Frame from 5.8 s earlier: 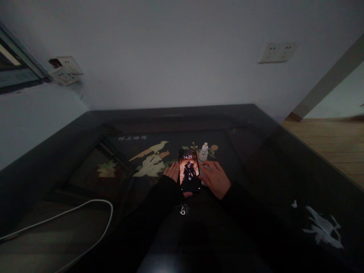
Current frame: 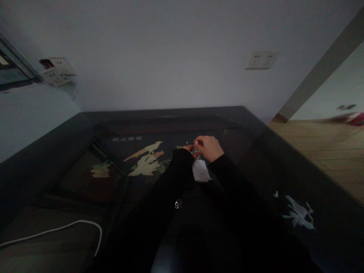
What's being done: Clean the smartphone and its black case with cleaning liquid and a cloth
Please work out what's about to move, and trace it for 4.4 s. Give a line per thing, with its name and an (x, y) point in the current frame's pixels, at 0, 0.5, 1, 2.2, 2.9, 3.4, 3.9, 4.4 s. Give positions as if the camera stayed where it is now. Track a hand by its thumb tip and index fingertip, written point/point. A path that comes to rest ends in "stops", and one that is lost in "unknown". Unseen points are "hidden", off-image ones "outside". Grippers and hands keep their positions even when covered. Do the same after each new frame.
black smartphone: hidden hidden hidden (181, 171) (183, 165) (188, 168) (179, 171) (194, 169)
right hand: (196, 144)/(194, 145) (193, 145)/(198, 139) (195, 141)/(201, 141) (183, 191)/(190, 183) (204, 162)/(197, 157) (208, 163)/(206, 153) (199, 172)/(194, 164) (217, 162)/(210, 154)

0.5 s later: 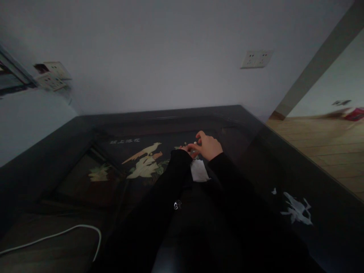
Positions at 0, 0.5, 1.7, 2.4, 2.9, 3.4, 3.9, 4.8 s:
black smartphone: hidden hidden (180, 171) (181, 165) (186, 168) (178, 172) (192, 169) (191, 174)
right hand: (190, 145)/(196, 139) (193, 141)/(199, 141) (182, 191)/(189, 183) (202, 161)/(195, 157) (206, 163)/(204, 153) (197, 172)/(192, 164) (215, 161)/(208, 154) (208, 165)/(203, 163)

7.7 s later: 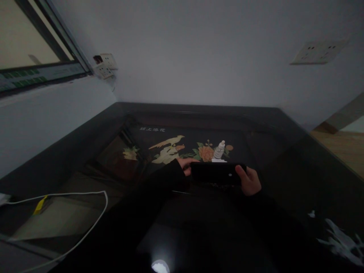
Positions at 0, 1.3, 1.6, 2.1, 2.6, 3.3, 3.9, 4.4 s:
black smartphone: (217, 174) (217, 173) (218, 175) (219, 171) (219, 168) (215, 170) (212, 167) (184, 147)
black phone case: hidden hidden hidden hidden hidden hidden (215, 188) (212, 171)
left hand: (192, 170)/(198, 163) (195, 169)/(197, 166) (195, 172)/(198, 167) (194, 170)/(199, 154) (199, 181)/(200, 149) (198, 182)/(199, 153) (216, 181)/(201, 146) (175, 139)/(174, 134)
right hand: (235, 166)/(236, 176) (232, 169)/(236, 177) (232, 170)/(236, 178) (235, 161)/(233, 170) (235, 162)/(231, 160) (229, 167)/(226, 166) (226, 172)/(222, 170) (217, 175)/(210, 170)

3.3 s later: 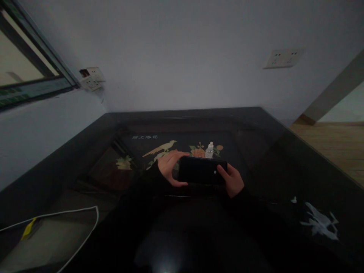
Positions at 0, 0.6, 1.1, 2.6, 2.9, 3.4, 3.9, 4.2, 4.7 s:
black smartphone: (202, 171) (199, 168) (174, 152) (176, 169) (175, 162) stops
black phone case: hidden (205, 187) (200, 171) (202, 176) stops
small white bottle cap: (211, 145) (211, 145) (211, 145) (211, 145) (211, 145) (211, 143) (211, 142) (210, 142) (228, 130)
left hand: (189, 184)/(189, 157) (205, 180)/(190, 150) (166, 145)/(165, 140) (175, 159)/(166, 151) (205, 153)/(202, 143) (212, 152)/(206, 149) stops
right hand: (217, 166)/(215, 166) (215, 171)/(213, 170) (207, 175)/(201, 171) (214, 175)/(210, 169) (212, 147)/(213, 143) (208, 146)/(209, 143) (210, 145)/(210, 143) (210, 144)/(210, 143) (225, 132)/(226, 131)

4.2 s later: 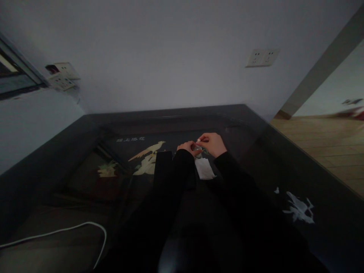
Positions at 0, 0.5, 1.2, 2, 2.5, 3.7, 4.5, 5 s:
black phone case: (191, 179) (191, 179) (191, 179) (191, 179) (191, 179) (191, 179) (191, 179) (185, 174)
small white bottle cap: (198, 141) (214, 128) (209, 138) (202, 138) (199, 142) stops
white cleaning cloth: (205, 169) (205, 169) (205, 169) (205, 169) (205, 169) (205, 169) (212, 177) (212, 185)
left hand: (201, 151)/(195, 148) (201, 151)/(196, 148) (202, 151)/(197, 149) (201, 152)/(197, 148) (201, 152)/(196, 148) (202, 154)/(197, 147) (181, 168)/(178, 164) (178, 166)/(175, 166)
right hand: (198, 143)/(199, 142) (211, 131)/(212, 130) (208, 139)/(210, 139) (201, 137)/(202, 136) (197, 144)/(199, 144) (205, 142)/(208, 142) (210, 168)/(207, 160) (222, 188)/(212, 182)

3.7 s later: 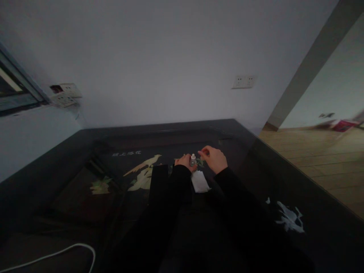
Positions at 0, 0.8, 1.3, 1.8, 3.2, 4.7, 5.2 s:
black phone case: (184, 190) (184, 190) (180, 186) (175, 179) (166, 183) hidden (169, 186)
white cleaning cloth: (200, 182) (206, 186) (207, 193) (204, 187) (177, 202) (173, 205) (175, 185)
left hand: (197, 166)/(192, 160) (176, 181)/(174, 177) (174, 180)/(171, 179) (168, 174)/(169, 168) (167, 182)/(173, 174) unknown
right hand: (199, 155)/(202, 155) (205, 180)/(202, 172) (217, 200)/(207, 194) (206, 192)/(206, 192) (172, 201)/(174, 200) (171, 205)/(169, 203) (173, 184)/(172, 182)

